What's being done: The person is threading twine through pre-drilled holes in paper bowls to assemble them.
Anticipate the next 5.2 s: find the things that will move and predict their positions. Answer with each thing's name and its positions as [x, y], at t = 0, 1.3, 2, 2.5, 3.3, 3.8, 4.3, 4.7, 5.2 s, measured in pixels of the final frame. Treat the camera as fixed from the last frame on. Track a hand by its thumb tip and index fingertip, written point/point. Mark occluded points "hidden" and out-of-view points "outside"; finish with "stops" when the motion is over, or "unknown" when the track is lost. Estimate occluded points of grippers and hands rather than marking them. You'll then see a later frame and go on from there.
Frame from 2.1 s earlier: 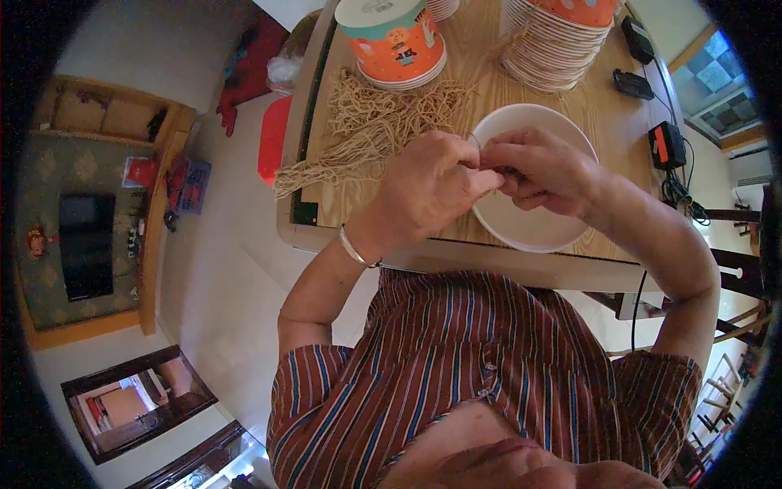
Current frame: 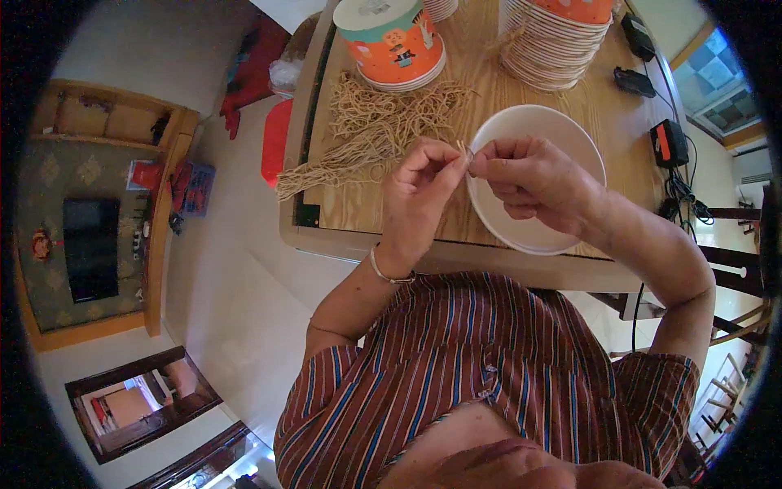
strand of tan twine: [466, 153] [474, 151] [475, 148] [477, 147] [483, 152] [481, 149] [481, 160] stops
left hand: [461, 162]/[463, 161] [464, 157]/[465, 148] [471, 163]/[474, 154] [473, 165]/[477, 159] [476, 166]/[475, 161] [473, 164]/[472, 160] [473, 166]/[475, 155] [471, 166]/[473, 157] [468, 162]/[474, 160]
right hand: [477, 160]/[482, 174] [485, 163]/[490, 160] [488, 156]/[486, 147] [486, 153]/[490, 147] [490, 146]/[492, 156] [492, 161]/[493, 155] [492, 163]/[492, 167] [494, 157]/[491, 165] [493, 168]/[498, 161]

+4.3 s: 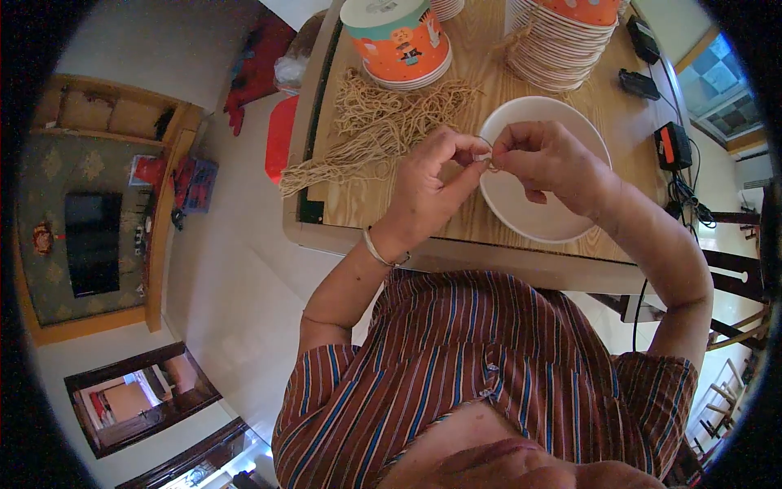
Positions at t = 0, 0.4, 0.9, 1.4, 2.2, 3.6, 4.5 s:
left hand: [480, 165]/[481, 154] [477, 165]/[480, 156] [474, 161]/[481, 159] [477, 164]/[484, 162] [478, 162]/[484, 160] [480, 170]/[484, 158] [479, 179]/[474, 177]
right hand: [498, 163]/[498, 167] [500, 156]/[498, 165] [499, 168]/[505, 161] [491, 174]/[507, 166] [499, 150]/[508, 169] [499, 154]/[505, 147] [495, 150]/[500, 151]

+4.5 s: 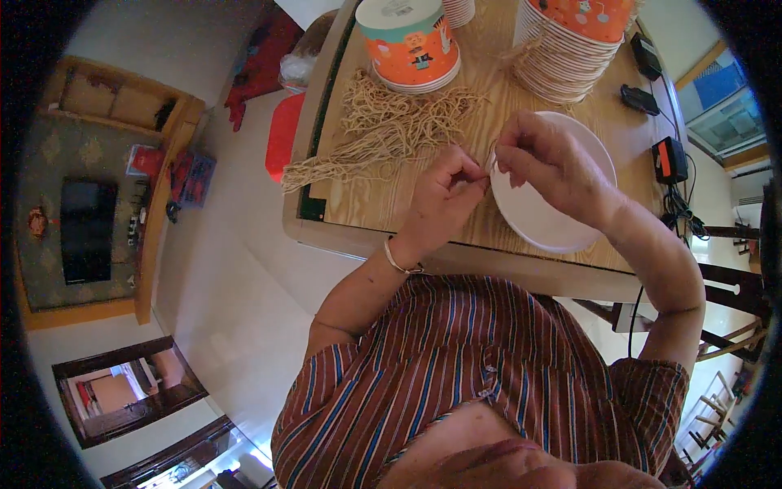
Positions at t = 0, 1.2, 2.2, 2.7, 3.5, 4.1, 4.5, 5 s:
white-lined paper bowl: [552, 181] [556, 185] [552, 189] [559, 186] [534, 167] [576, 223] [566, 227] [563, 218]
strand of tan twine: [492, 165] [493, 158] [494, 159] [519, 153] [577, 155] [589, 223] stops
left hand: [482, 184]/[478, 181] [489, 171]/[487, 163] [488, 183]/[480, 180] [458, 162]/[462, 145] [508, 250]/[529, 232] [534, 166]/[549, 144] [516, 166]/[525, 156] [408, 145]/[415, 138]
right hand: [501, 156]/[506, 157] [494, 157]/[502, 147] [509, 133]/[505, 109] [547, 120]/[540, 115] [592, 97]/[590, 97] [561, 162]/[555, 156] [533, 179]/[524, 173] [529, 163]/[523, 157]

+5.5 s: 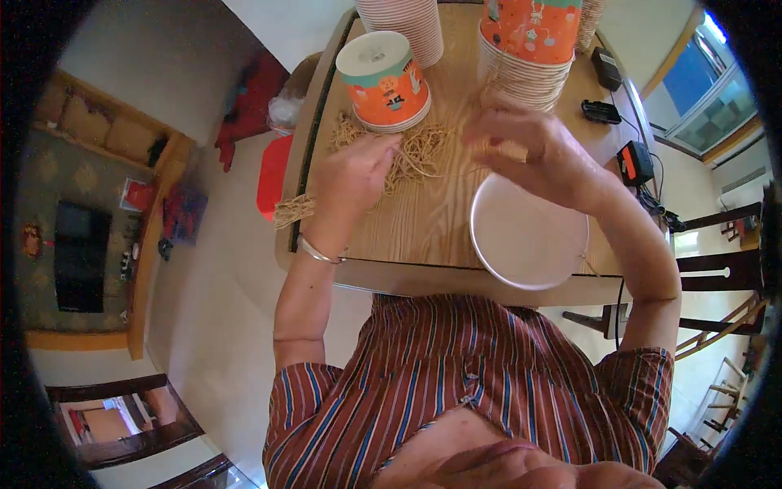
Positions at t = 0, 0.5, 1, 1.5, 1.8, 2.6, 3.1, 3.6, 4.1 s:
strand of tan twine: [556, 229] [551, 220] [550, 221] [539, 222] [532, 229] [506, 186] [519, 249] [513, 248] [511, 250]
left hand: [390, 153]/[394, 138] [457, 129]/[477, 94] [447, 114]/[449, 128] [497, 147]/[485, 174] [492, 156]/[486, 169] [493, 185]/[496, 184] [468, 180]/[473, 174] [472, 194]/[481, 185] [470, 199]/[479, 188]
right hand: [485, 161]/[471, 144] [484, 124]/[480, 110] [503, 149]/[507, 152] [503, 162]/[503, 166] [503, 165]/[502, 168] [515, 194]/[521, 191] [510, 206]/[507, 217] [502, 211]/[497, 220] [499, 207]/[495, 219]

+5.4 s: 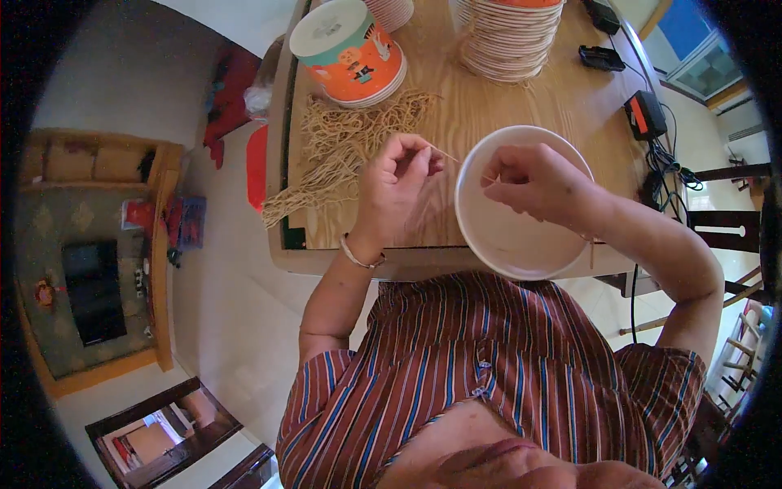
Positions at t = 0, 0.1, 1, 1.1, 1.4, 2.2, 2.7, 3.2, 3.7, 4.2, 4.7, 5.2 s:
white-lined paper bowl: [525, 202] [525, 202] [513, 194] [514, 194] [523, 200] [539, 198] [536, 195] [537, 201] [541, 205] [541, 210] [544, 213] [548, 214]
strand of tan twine: [474, 170] [456, 159] [449, 136] [449, 139] [467, 158] [483, 179] [491, 184] [543, 222] [547, 217] [560, 222] [572, 229] [580, 233]
left hand: [427, 153]/[430, 150] [421, 148]/[423, 145] [437, 147]/[438, 132] [436, 150]/[438, 132] [439, 216]/[459, 196] [474, 201]/[471, 178] [469, 191]/[468, 178] [471, 190]/[469, 182] [475, 171]/[472, 161] [480, 158]/[478, 152] [481, 166]/[479, 156] [482, 173]/[486, 160]
right hand: [486, 192]/[490, 193] [491, 190]/[495, 189] [474, 169]/[467, 148] [476, 167]/[471, 147] [489, 170]/[490, 152] [496, 154]/[486, 173] [489, 157]/[484, 176] [491, 167]/[494, 175] [494, 164]/[496, 162] [495, 169]/[498, 166] [493, 170]/[498, 160] [497, 169]/[504, 157]

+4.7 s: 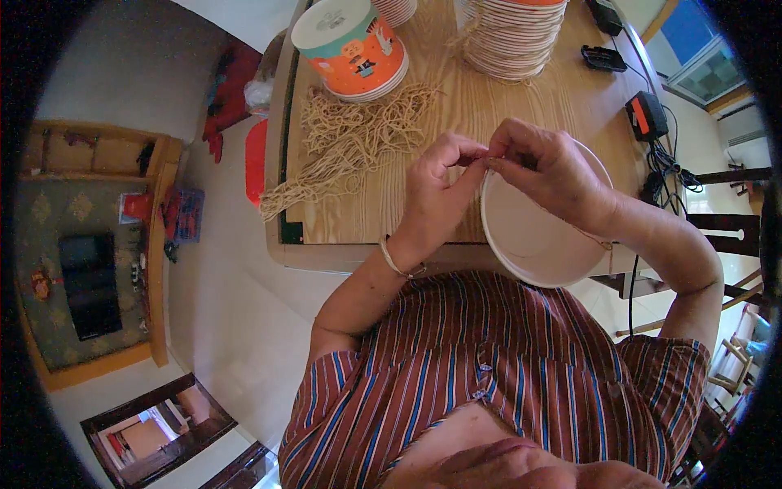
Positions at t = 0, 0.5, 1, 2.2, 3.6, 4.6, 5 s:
white-lined paper bowl: [546, 211] [551, 212] [556, 210] [557, 210] stops
strand of tan twine: [574, 229] [582, 232] [494, 159] [588, 234] [567, 223] stops
left hand: [483, 162]/[482, 153] [484, 169]/[489, 157] [487, 166]/[494, 161] [489, 159]/[490, 151] [503, 173]/[495, 164] stops
right hand: [496, 166]/[501, 157] [500, 166]/[508, 154] [513, 181]/[502, 163] [505, 159]/[512, 157] [510, 167]/[513, 170] stops

